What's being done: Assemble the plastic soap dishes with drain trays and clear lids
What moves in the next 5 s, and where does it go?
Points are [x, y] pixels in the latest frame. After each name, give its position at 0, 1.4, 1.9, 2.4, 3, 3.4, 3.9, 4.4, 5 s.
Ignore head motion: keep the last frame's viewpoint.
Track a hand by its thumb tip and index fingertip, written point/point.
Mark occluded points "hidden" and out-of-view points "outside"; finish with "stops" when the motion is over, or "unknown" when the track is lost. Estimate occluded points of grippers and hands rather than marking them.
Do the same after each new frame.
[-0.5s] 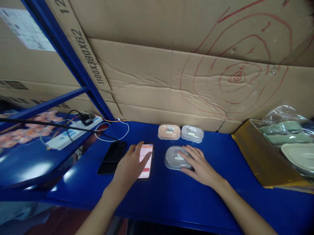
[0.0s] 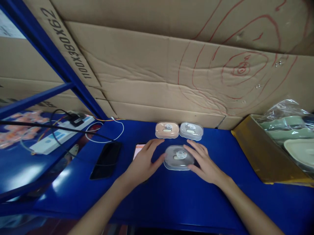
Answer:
clear soap dish lid: [179, 157] [188, 144] stops
gray drain tray: [179, 159] [183, 163] [183, 167] [179, 158] [181, 155] [185, 164] [183, 165] [184, 164] [181, 165]
cream soap dish base: hidden [182, 165] [183, 170] [179, 174] [178, 178] [175, 194] [177, 195] [185, 200] [177, 176]
left hand: [163, 153]/[164, 141] [176, 176]/[184, 156] [177, 180]/[179, 170] [177, 165]/[176, 162] [177, 165]/[176, 161] [179, 177]/[178, 172] [178, 180]/[178, 167] [182, 220]/[192, 195] [173, 182]/[185, 157]
right hand: [187, 165]/[184, 146] [194, 153]/[191, 143] [193, 154]/[189, 143] [192, 166]/[187, 159] [177, 195]/[176, 192] [175, 218]/[179, 220] [193, 162]/[188, 158] [190, 182]/[181, 160] [188, 179]/[181, 163]

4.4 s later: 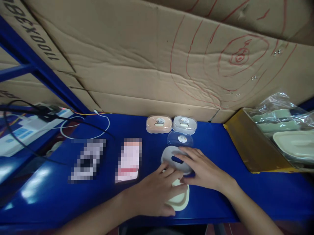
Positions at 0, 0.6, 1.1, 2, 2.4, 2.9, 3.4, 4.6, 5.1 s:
clear soap dish lid: [180, 139] [180, 139] [180, 139] [181, 141] [170, 153] [168, 154] [168, 154] [169, 153] [171, 150]
gray drain tray: [177, 160] [174, 162] [169, 165] [169, 162] [169, 157] [168, 157] [168, 157] [169, 155] [170, 152]
cream soap dish base: [178, 195] [169, 172] [168, 175] [169, 163] hidden hidden hidden hidden hidden
left hand: [174, 216]/[184, 190] [165, 178]/[178, 152] [159, 179]/[174, 150] [160, 176]/[170, 148] [163, 167]/[168, 138] [162, 172]/[170, 144] [161, 170]/[169, 144] [158, 165]/[168, 147] [160, 161]/[169, 147]
right hand: [182, 177]/[174, 156] [180, 175]/[173, 159] [177, 176]/[168, 164] [185, 150]/[183, 138] [177, 163]/[174, 148] [177, 167]/[171, 151] [176, 168]/[169, 154] [178, 164]/[169, 153] [179, 160]/[170, 151]

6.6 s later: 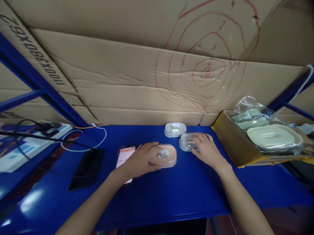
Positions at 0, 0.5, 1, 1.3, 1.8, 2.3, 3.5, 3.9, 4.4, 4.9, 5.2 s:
clear soap dish lid: [163, 155] [156, 143] [159, 142] [154, 139] stops
pink drain tray: [163, 157] [164, 167] [162, 167] [163, 166] [163, 156] [162, 156] [163, 154] [165, 163] [163, 158] stops
cream soap dish base: hidden [165, 168] [162, 169] [165, 181] [160, 177] [158, 183] [164, 170] [165, 174] [164, 168] [163, 167] [163, 166]
left hand: [159, 167]/[162, 151] [156, 151]/[154, 140] [156, 151]/[158, 139] [162, 181]/[167, 161] [159, 165]/[162, 159] [157, 164]/[161, 157] [156, 176]/[168, 153] [160, 177]/[169, 157] [162, 174]/[167, 154] [159, 174]/[164, 152] [158, 168]/[165, 152]
right hand: [190, 147]/[188, 141] [166, 177]/[164, 165] [166, 183]/[161, 173] [165, 178]/[164, 175] [161, 191]/[162, 185] [161, 191]/[160, 180] [172, 162]/[166, 157] [175, 174]/[164, 160] [174, 168]/[163, 159] [174, 164]/[162, 156] [173, 164]/[163, 156]

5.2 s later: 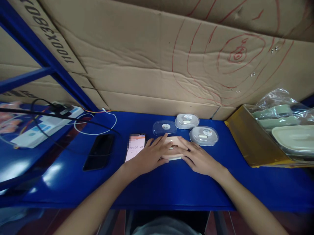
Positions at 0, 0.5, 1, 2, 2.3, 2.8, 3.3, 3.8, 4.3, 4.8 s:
clear soap dish lid: [204, 135] [204, 135] [204, 135] [204, 135] [204, 135] [204, 135] [204, 135] [204, 135] [201, 137] [198, 143]
gray drain tray: [204, 137] [204, 137] [204, 137] [204, 137] [204, 137] [204, 137] [204, 137] [204, 137] [201, 138] [198, 145]
clear soap dish lid: [164, 128] [164, 128] [164, 128] [171, 155] [171, 156] [174, 153] [174, 153] [173, 152] [170, 137] [167, 133]
pink drain tray: [173, 148] [174, 147] [173, 149] [172, 158] [171, 159] [175, 156] [175, 155] [174, 154] [170, 139] [167, 135]
cream soap dish base: [173, 157] [174, 156] [172, 150] hidden hidden hidden hidden hidden hidden hidden
left hand: [167, 158]/[175, 143] [167, 157]/[175, 143] [171, 161]/[176, 145] [165, 165]/[172, 147] [165, 166]/[173, 149] [169, 164]/[175, 147] [171, 163]/[175, 145] [172, 165]/[175, 142] [167, 145]/[168, 131] [163, 142]/[166, 129]
right hand: [184, 156]/[173, 147] [185, 155]/[175, 147] [180, 159]/[174, 150] [178, 167]/[171, 152] [178, 168]/[171, 152] [179, 166]/[173, 148] [177, 166]/[173, 147] [177, 164]/[171, 147] [194, 143]/[193, 126] [201, 154]/[196, 135]

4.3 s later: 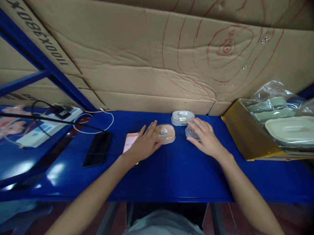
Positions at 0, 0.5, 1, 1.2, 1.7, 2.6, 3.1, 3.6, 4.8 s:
clear soap dish lid: [196, 133] [193, 139] [208, 136] [208, 139] [207, 136] [214, 132] stops
gray drain tray: [195, 134] [193, 141] [208, 138] [208, 141] [207, 138] [214, 134] stops
clear soap dish lid: [164, 133] [160, 129] [155, 127] stops
pink drain tray: [164, 135] [160, 131] [155, 130] stops
pale gray drain tray: [183, 119] [183, 119] [183, 119] [183, 119] [183, 119] [181, 120] [185, 142] [182, 148] [183, 132]
cream soap dish base: hidden hidden hidden hidden hidden hidden [185, 142] [182, 149] [184, 158]
left hand: [162, 141]/[163, 128] [158, 139]/[161, 126] [156, 136]/[159, 125] [156, 135]/[159, 125] [156, 136]/[160, 126] [155, 136]/[160, 126] [172, 152]/[178, 142] [173, 157]/[178, 148] [174, 165]/[174, 158]
right hand: [188, 139]/[187, 122] [196, 149]/[191, 131] [207, 141]/[208, 123] [191, 128]/[192, 114] [202, 136]/[202, 126] [184, 127]/[181, 114] [181, 129]/[181, 120] [184, 137]/[180, 130] [186, 143]/[182, 135]

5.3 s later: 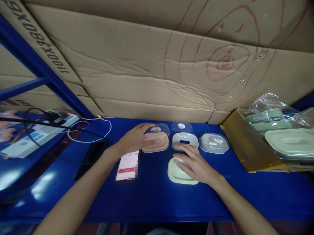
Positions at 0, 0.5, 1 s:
pink drain tray: [156, 142] [156, 142] [160, 149]
left hand: [157, 139]/[155, 126] [159, 129]/[158, 122] [158, 157]/[159, 151]

